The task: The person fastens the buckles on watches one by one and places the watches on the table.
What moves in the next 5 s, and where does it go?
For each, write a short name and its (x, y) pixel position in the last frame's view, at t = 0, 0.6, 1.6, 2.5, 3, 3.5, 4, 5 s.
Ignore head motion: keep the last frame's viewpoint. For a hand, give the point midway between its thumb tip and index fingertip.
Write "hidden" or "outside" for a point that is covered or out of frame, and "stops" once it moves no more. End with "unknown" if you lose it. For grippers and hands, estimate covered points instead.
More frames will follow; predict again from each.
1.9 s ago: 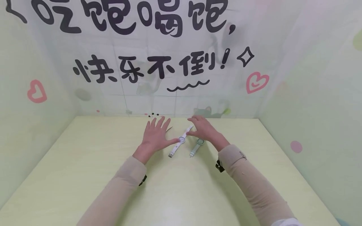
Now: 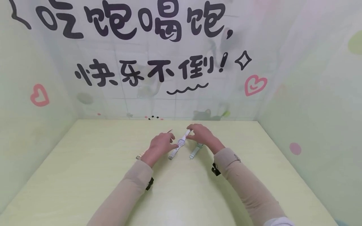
white wristwatch: (181, 143) (181, 143) (182, 143) (182, 144) (179, 138) (176, 131) (173, 129) (173, 134)
left hand: (171, 143) (173, 146) (173, 151) (172, 153) (170, 148) (166, 139) (170, 131) (154, 119)
right hand: (181, 133) (182, 133) (182, 135) (181, 131) (178, 124) (175, 116) (173, 115) (174, 121)

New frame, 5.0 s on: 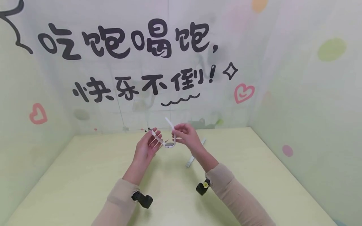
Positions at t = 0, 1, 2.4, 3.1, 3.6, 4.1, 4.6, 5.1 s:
left hand: (150, 130) (154, 129) (161, 134) (163, 138) (163, 140) (162, 137) stops
right hand: (169, 130) (165, 135) (161, 133) (163, 132) (164, 131) (165, 133) stops

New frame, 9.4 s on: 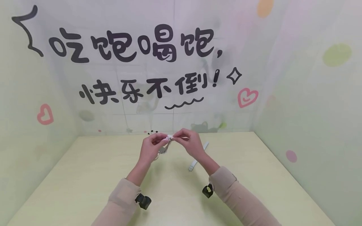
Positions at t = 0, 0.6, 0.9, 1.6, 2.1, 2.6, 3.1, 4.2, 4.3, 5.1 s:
right hand: (168, 137) (169, 138) (168, 138) (169, 139) (169, 140) (168, 140) (168, 141) (165, 140) (165, 140) (162, 142)

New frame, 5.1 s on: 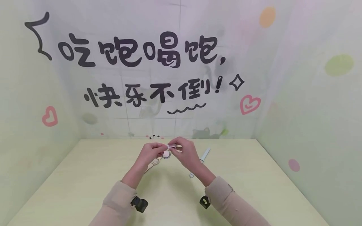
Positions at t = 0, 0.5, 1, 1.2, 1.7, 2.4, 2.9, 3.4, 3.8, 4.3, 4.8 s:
right hand: (163, 147) (163, 147) (163, 147) (163, 147) (165, 147) (167, 143) (168, 142) (170, 143) (170, 144) stops

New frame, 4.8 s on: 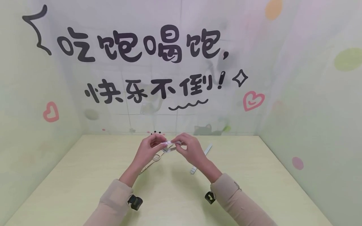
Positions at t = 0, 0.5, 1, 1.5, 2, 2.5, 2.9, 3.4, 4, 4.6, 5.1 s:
white wristwatch: (169, 147) (170, 147) (169, 149) (171, 147) (171, 146) (171, 145) (174, 146) (175, 147) (173, 150) (173, 153) (175, 163)
left hand: (162, 142) (164, 142) (166, 144) (164, 141) (163, 139) (163, 140) (165, 142) (166, 145) (165, 148) (166, 151) (167, 162)
right hand: (170, 143) (169, 143) (169, 144) (171, 142) (170, 144) (170, 144) (172, 143) (174, 144) (171, 148) (170, 151) (170, 161)

